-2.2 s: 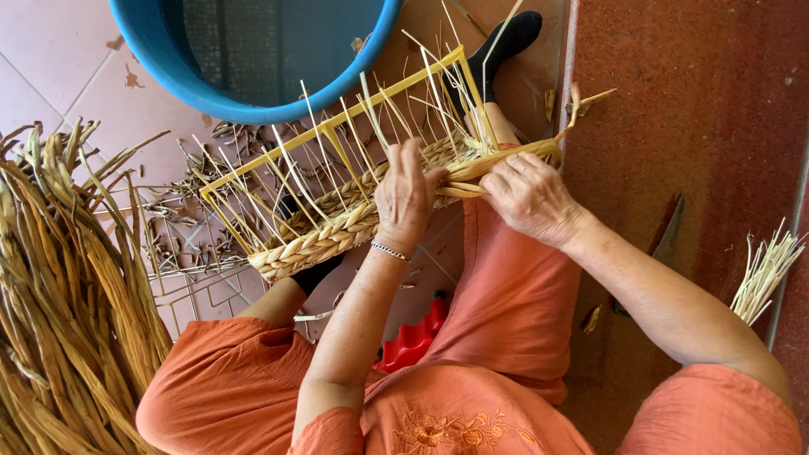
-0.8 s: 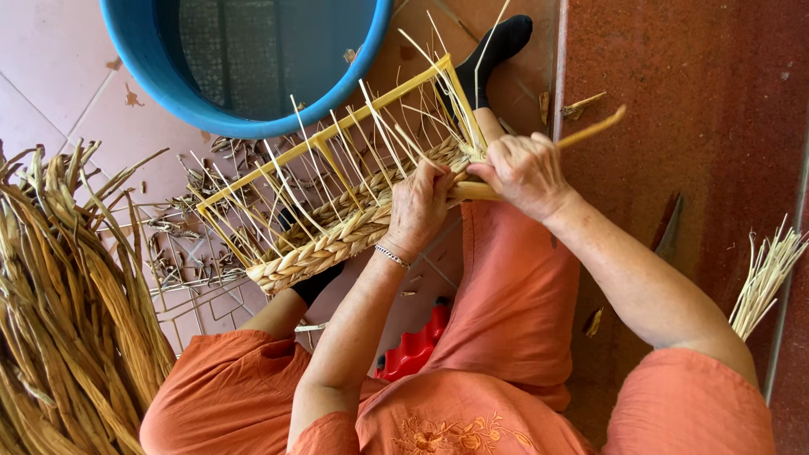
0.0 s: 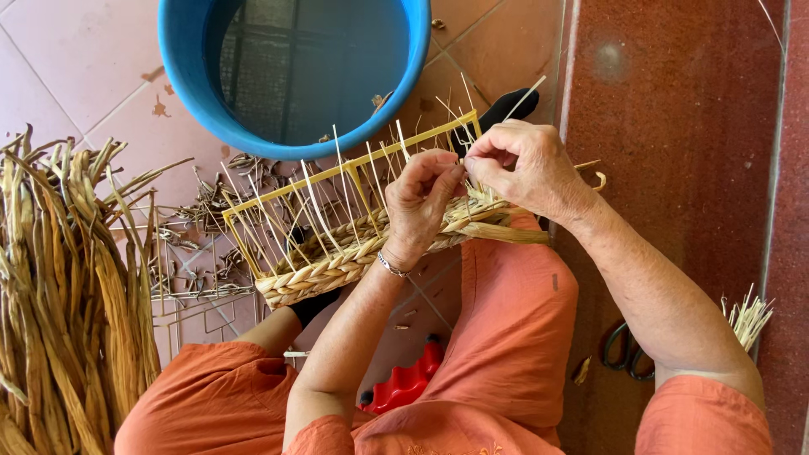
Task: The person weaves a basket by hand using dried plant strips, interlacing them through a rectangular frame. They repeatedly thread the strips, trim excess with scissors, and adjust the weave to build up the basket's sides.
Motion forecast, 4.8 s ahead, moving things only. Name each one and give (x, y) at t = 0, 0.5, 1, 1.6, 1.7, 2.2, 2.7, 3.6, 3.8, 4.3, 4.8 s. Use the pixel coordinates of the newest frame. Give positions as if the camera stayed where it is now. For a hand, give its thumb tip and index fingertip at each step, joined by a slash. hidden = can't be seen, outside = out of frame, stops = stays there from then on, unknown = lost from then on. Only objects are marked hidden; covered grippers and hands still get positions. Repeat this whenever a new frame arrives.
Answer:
woven basket on yellow rectangular frame: (360, 221) (360, 221) (360, 221) (360, 221) (360, 221) (360, 221) (357, 179) (377, 187) (378, 187) (379, 183) (363, 189)
black-handled scissors: (628, 339) (628, 339) (628, 339) (628, 339) (628, 339) (628, 339) (628, 339) (599, 266) (569, 245) (545, 226) (554, 235)
left hand: (459, 173)/(456, 159) (466, 173)/(460, 166) (469, 172)/(463, 166) (399, 168)/(404, 168) (382, 170)/(387, 171) (453, 216)/(452, 208) (460, 195)/(461, 192) (458, 197)/(460, 192) (459, 198)/(461, 194) (463, 196)/(464, 192) (428, 155)/(433, 161)
right hand: (471, 162)/(474, 161) (476, 164)/(478, 164) (480, 162)/(475, 168) (541, 153)/(535, 155) (567, 150)/(561, 151) (561, 167)/(559, 167) (616, 269)/(614, 270) (563, 295)/(590, 254) (545, 274)/(551, 232) (530, 247)/(532, 213) (538, 250)/(540, 222)

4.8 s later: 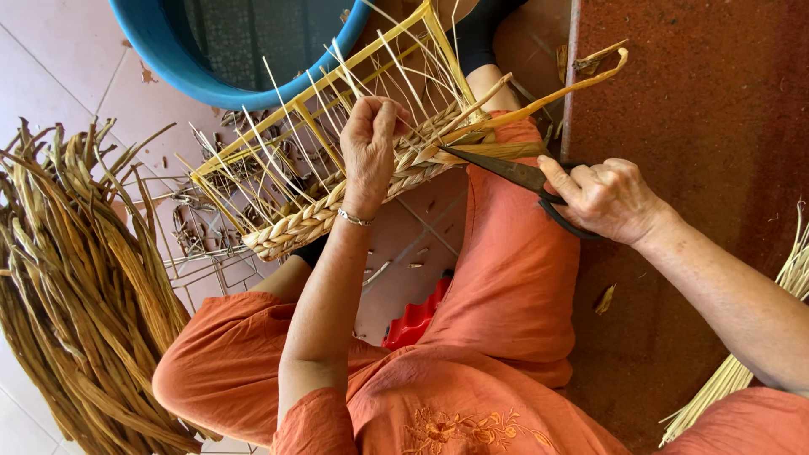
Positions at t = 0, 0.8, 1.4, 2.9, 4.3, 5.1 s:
black-handled scissors: (537, 181) (708, 204) (714, 258) (713, 251) stops
left hand: (389, 102)/(398, 107) (389, 169)/(387, 158) (433, 135)/(418, 113) (449, 154)/(454, 116) (446, 120)/(438, 116) (440, 108)/(422, 105)
right hand: (543, 191)/(541, 157) (692, 221)/(722, 202) (687, 291)/(749, 260) (483, 110)/(491, 110) (474, 127)/(492, 119) (485, 90)/(487, 94)

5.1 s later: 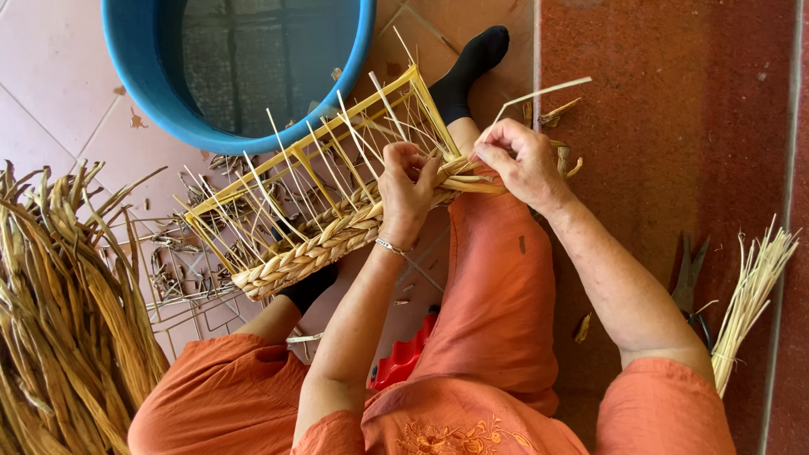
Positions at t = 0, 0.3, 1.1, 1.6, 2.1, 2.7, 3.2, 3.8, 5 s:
woven basket on yellow rectangular frame: (326, 197) (332, 195) (366, 174) (353, 178) (357, 185) (354, 184) (346, 186) (343, 179) (341, 194)
black-handled scissors: (685, 293) (685, 293) (671, 282) (671, 302) (570, 292) (511, 259) (492, 260) (575, 240) (685, 323)
left hand: (435, 155)/(419, 152) (451, 178)/(443, 166) (439, 159)/(441, 155) (438, 176)/(439, 170) (443, 186)/(447, 181) (447, 193)/(448, 189) (418, 171)/(427, 175) (523, 289)/(518, 284) (452, 173)/(462, 161)
right hand: (478, 143)/(479, 146) (471, 160)/(475, 160) (633, 316)/(664, 310) (661, 323)/(691, 318) (598, 318)/(538, 292) (530, 269)/(495, 284) (482, 283)/(477, 287) (533, 265)/(552, 238) (504, 198)/(511, 177)

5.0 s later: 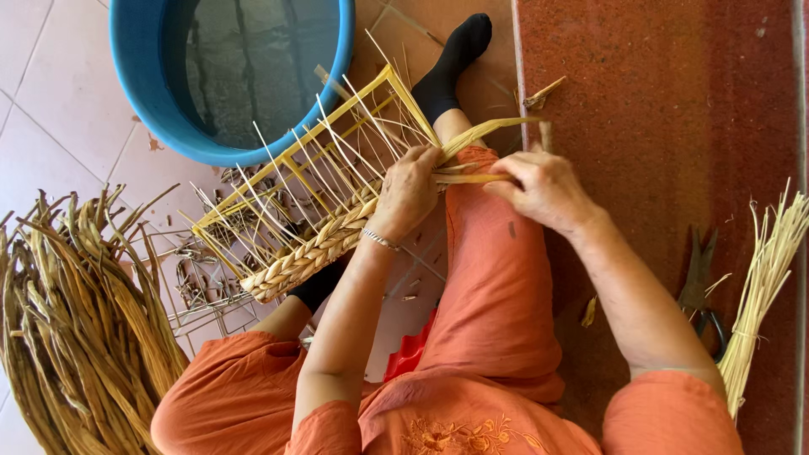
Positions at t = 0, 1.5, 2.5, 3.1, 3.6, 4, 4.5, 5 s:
long dried plant strip: hidden hidden hidden hidden (49, 317) (97, 322) (339, 297) (784, 192)
left hand: (433, 165)/(443, 152) (414, 171)/(412, 166) (367, 220)/(370, 211) (186, 339)/(186, 341) (56, 325)/(64, 330) (69, 339)/(79, 332) (328, 297)/(338, 303) (437, 213)/(440, 200)
right hand: (485, 186)/(491, 164) (465, 133)/(456, 134) (494, 107)/(491, 103) (566, 83)/(554, 83) unknown

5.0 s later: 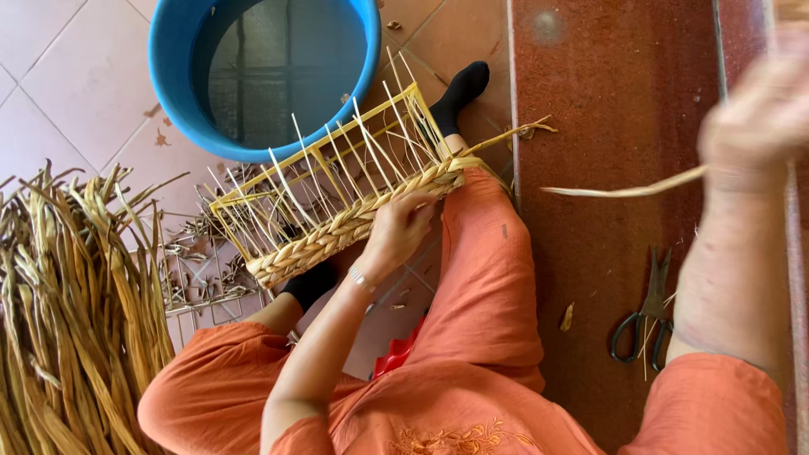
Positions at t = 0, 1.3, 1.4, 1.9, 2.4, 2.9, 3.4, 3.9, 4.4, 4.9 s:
woven basket on yellow rectangular frame: (335, 192) (343, 196) (341, 200) (346, 205) (330, 211) (373, 199) (364, 243) (381, 239) (388, 229) (389, 229)
long dried plant strip: (695, 174) (636, 163) (634, 161) (642, 151) (622, 179) (419, 241) (381, 283) (382, 280) (441, 282) (442, 300)
left hand: (429, 209)/(431, 200) (455, 176)/(451, 176) (454, 176)/(451, 174) (457, 171)/(455, 181) (427, 185)/(417, 197) (291, 243)/(299, 248) (274, 293)/(279, 293) (291, 282)/(271, 264) (303, 291)/(301, 269) (320, 288)/(308, 283)
right hand: (719, 22)/(741, 7) (481, 171)/(482, 164) (484, 179)/(485, 173) (469, 165)/(479, 161) (487, 175)/(492, 185) (456, 231)/(456, 230) (424, 263)/(444, 260) (450, 252)/(461, 230) (365, 260)/(373, 254) (364, 259)/(379, 264)

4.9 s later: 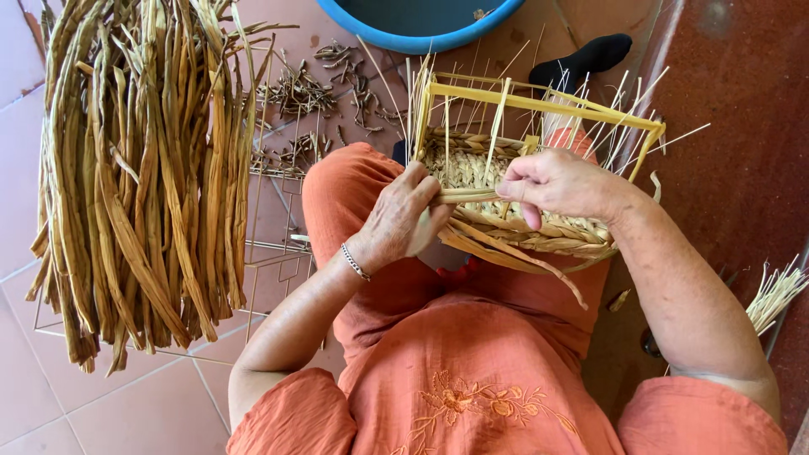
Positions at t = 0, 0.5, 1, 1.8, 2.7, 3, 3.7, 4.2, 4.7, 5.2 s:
long dried plant strip: (582, 263) (612, 236) (619, 243) (633, 242) (580, 222) (596, 212) (617, 236) (572, 237) stops
left hand: (444, 204)/(434, 193) (435, 194)/(436, 188) (437, 181)/(437, 181) (458, 219)/(460, 202) (463, 227)/(462, 199) (467, 214)/(462, 196) (457, 182)/(459, 167) (468, 152)/(468, 135) (478, 166)/(475, 157) (483, 169)/(475, 162)
right hand: (502, 191)/(507, 202) (476, 208)/(503, 207) (480, 256)/(501, 235) (494, 244)/(509, 232) (522, 200)/(511, 207) (522, 206)/(515, 200) (482, 218)/(508, 222) (491, 144)/(489, 140) (496, 156)/(491, 157) (501, 160)/(490, 163)

